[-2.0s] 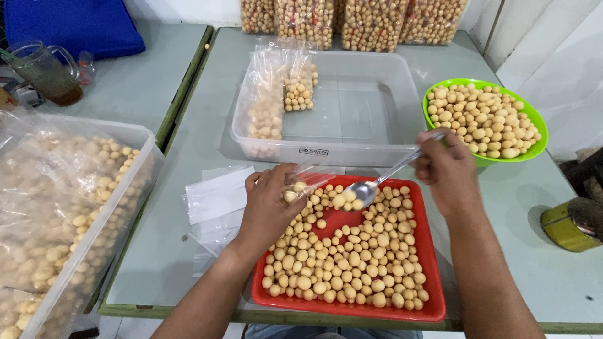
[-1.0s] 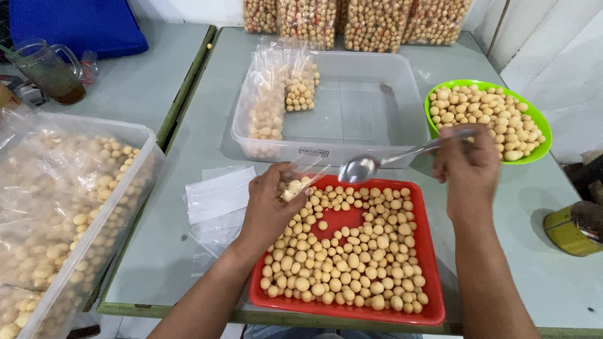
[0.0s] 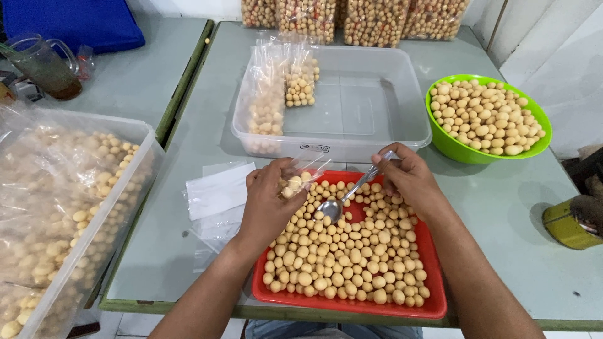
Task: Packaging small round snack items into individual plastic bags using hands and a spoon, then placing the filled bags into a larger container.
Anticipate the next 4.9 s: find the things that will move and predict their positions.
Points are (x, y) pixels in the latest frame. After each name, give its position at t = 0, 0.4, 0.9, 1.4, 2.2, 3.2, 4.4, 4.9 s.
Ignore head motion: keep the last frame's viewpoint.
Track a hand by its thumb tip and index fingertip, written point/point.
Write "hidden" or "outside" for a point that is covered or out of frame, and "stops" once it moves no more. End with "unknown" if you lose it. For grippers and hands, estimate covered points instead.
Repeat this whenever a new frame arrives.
metal spoon: (353, 190) (371, 179) (403, 160) (388, 147) (357, 198) (382, 176) (366, 158) (380, 176)
small clear plastic bag of round snacks: (299, 181) (301, 182) (315, 190) (307, 183) stops
left hand: (309, 191)/(295, 163) (307, 194)/(296, 164) (314, 204)/(313, 177) (316, 196)/(304, 168) (313, 192)/(299, 164) (312, 199)/(303, 166) (315, 198)/(303, 169) (314, 194)/(303, 166)
right hand: (378, 159)/(378, 161) (403, 144)/(401, 148) (455, 125)/(461, 138) (449, 129)/(453, 130) (372, 162)/(371, 166) (417, 135)/(413, 140) (424, 142)/(408, 140) (416, 138)/(404, 148)

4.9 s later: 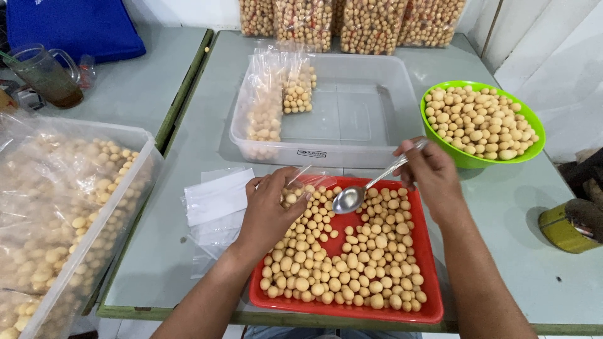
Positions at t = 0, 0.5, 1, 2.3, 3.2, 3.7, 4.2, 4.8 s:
metal spoon: (375, 181) (351, 193) (383, 173) (377, 182) (375, 182) (385, 168) (371, 172) (383, 164)
left hand: (311, 199)/(299, 172) (304, 203)/(294, 168) (300, 207)/(295, 168) (298, 201)/(291, 168) (300, 203)/(293, 167) (302, 210)/(297, 171) stops
right hand: (410, 143)/(399, 154) (375, 158)/(369, 168) (426, 132)/(415, 144) (414, 143)/(401, 154) (412, 141)/(403, 149) (429, 136)/(418, 143) (420, 141)/(410, 147) (431, 135)/(422, 142)

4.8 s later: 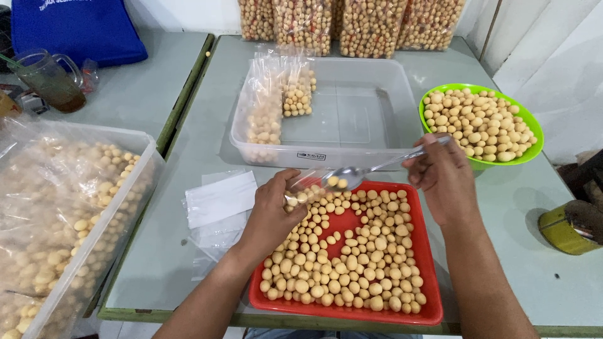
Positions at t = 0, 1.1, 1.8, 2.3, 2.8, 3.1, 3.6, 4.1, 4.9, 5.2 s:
metal spoon: (381, 167) (391, 171) (367, 206) (367, 212) (397, 194) stops
small clear plastic bag of round snacks: (305, 191) (288, 184) (281, 200) (300, 207) (330, 231) (330, 232) (332, 233) (331, 233) (329, 217) (329, 217)
left hand: (302, 211)/(298, 174) (296, 195)/(286, 167) (279, 180)/(289, 180) (296, 194)/(319, 194) (321, 226)/(346, 217) (321, 224)/(348, 217) (323, 226)/(346, 213) (323, 221)/(347, 206) (330, 228)/(342, 196) (328, 224)/(342, 194)
right hand: (428, 138)/(420, 145) (438, 130)/(426, 141) (390, 169)/(394, 174) (374, 184)/(369, 179) (338, 248)/(323, 213) (337, 251)/(317, 222) (338, 248)/(321, 225) (338, 259)/(329, 239) (338, 231)/(326, 216) (339, 235)/(326, 215)

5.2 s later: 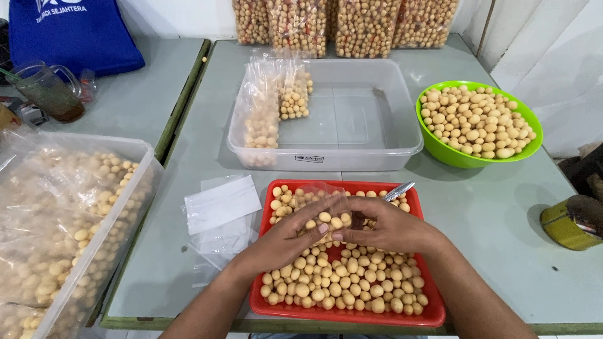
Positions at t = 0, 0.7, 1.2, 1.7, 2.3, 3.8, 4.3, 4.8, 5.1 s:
small clear plastic bag of round snacks: (326, 219) (326, 219) (330, 212) (330, 210) (331, 209) (330, 205) (330, 208) (328, 219) (329, 221)
left hand: (325, 227)/(339, 196) (324, 227)/(338, 195) (325, 235)/(332, 201) (327, 228)/(332, 214) (330, 230)/(337, 213) (327, 231)/(326, 212) (327, 227)/(327, 211) (317, 210)/(325, 203) (324, 221)/(325, 205)
right hand: (336, 237)/(323, 218) (335, 236)/(324, 219) (335, 222)/(322, 211) (337, 232)/(327, 209) (336, 218)/(323, 210) (339, 229)/(330, 205) (337, 232)/(328, 201) (342, 209)/(324, 207) (337, 224)/(325, 211)

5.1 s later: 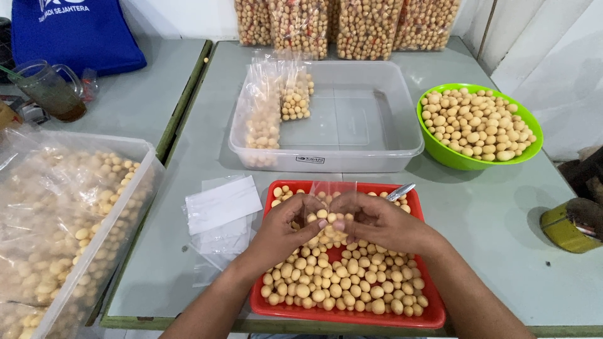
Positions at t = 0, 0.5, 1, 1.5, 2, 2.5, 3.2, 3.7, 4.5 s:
small clear plastic bag of round snacks: (330, 221) (336, 241) (339, 247) (334, 249) (336, 248) (336, 249) (328, 259) stops
left hand: (325, 221)/(326, 205) (331, 238)/(334, 223) (330, 230)/(330, 232) (320, 220)/(325, 221) (312, 219)/(325, 213) (319, 222)/(333, 215) (329, 228)/(330, 232) (329, 230)/(328, 240) (331, 233)/(330, 241)
right hand: (338, 224)/(326, 211) (338, 239)/(330, 234) (338, 236)/(338, 239) (343, 233)/(335, 233) (344, 229)/(333, 230) (343, 222)/(339, 238) (338, 237)/(328, 249) (340, 231)/(343, 255) (335, 226)/(348, 257)

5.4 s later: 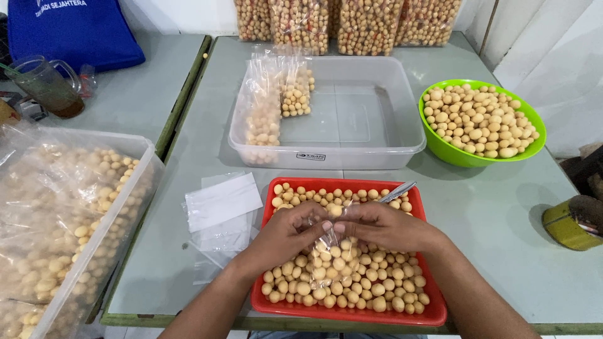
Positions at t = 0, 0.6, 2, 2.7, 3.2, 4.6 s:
small clear plastic bag of round snacks: (333, 249) (326, 221) (326, 235) (331, 233) (327, 220) (330, 221)
left hand: (329, 226)/(332, 223) (321, 207)/(324, 204) (314, 203)/(316, 202) (323, 217)/(327, 211) (320, 210)/(325, 204) (314, 220)/(326, 209)
right hand: (339, 227)/(326, 232) (337, 210)/(324, 205) (340, 224)/(323, 215) (350, 223)/(334, 213) (346, 209)/(332, 198) (345, 227)/(344, 215)

